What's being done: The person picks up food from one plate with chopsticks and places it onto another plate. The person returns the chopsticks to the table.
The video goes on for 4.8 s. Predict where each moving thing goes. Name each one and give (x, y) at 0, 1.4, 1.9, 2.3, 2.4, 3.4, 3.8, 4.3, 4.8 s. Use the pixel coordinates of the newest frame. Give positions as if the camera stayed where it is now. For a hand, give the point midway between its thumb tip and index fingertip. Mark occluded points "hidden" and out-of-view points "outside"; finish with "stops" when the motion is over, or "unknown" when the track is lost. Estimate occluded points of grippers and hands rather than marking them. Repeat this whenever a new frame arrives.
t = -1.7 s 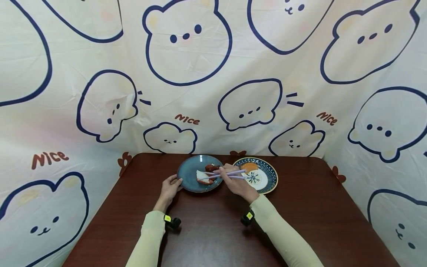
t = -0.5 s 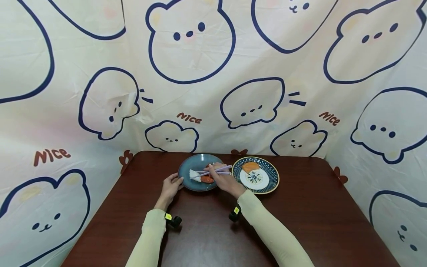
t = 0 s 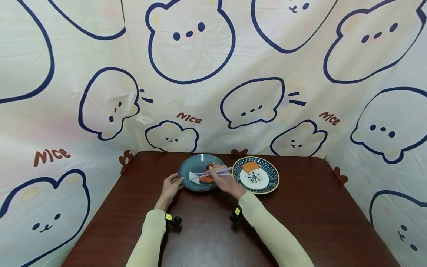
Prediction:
pair of lavender chopsticks: (213, 173) (265, 173) (274, 175) (272, 175) (271, 175) (270, 164) (271, 166) (267, 169) (264, 169)
right hand: (203, 174) (254, 167) (263, 172) (262, 173) (262, 173) (259, 167) (261, 168) (256, 171) (253, 169)

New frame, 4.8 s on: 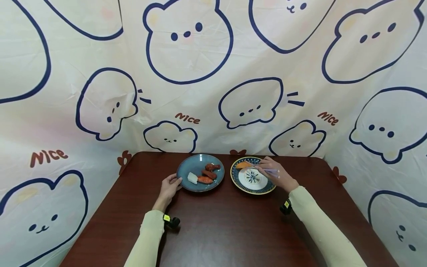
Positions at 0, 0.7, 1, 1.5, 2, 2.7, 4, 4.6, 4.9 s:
orange food slice: (244, 165) (245, 170) (246, 170) (247, 168) (248, 167) (250, 164) (244, 158) (240, 155) (238, 155)
right hand: (251, 169) (253, 167) (252, 172) (254, 173) (256, 171) (260, 169) (256, 162) (253, 160) (251, 159)

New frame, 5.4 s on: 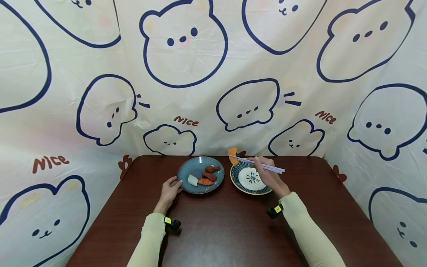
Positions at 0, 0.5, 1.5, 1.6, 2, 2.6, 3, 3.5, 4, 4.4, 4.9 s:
pair of lavender chopsticks: (256, 163) (252, 164) (243, 165) (243, 165) (238, 167) (230, 169) (226, 171) (220, 171) stops
orange food slice: (233, 156) (229, 158) (221, 158) (219, 159) (215, 161) (209, 165) (205, 168) (202, 169) (200, 170) stops
right hand: (246, 160) (243, 162) (234, 161) (232, 161) (228, 162) (221, 166) (216, 169) (211, 170) stops

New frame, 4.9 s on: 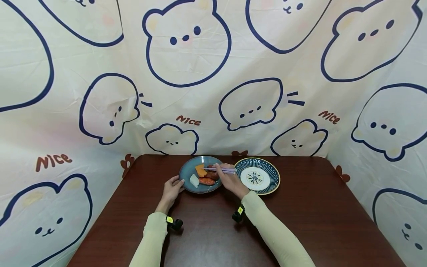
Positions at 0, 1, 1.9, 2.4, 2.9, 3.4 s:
pair of lavender chopsticks: (220, 170) (236, 166) (295, 179) (302, 188) (301, 194) (299, 195)
right hand: (212, 171) (227, 164) (284, 174) (291, 186) (294, 194) (293, 194)

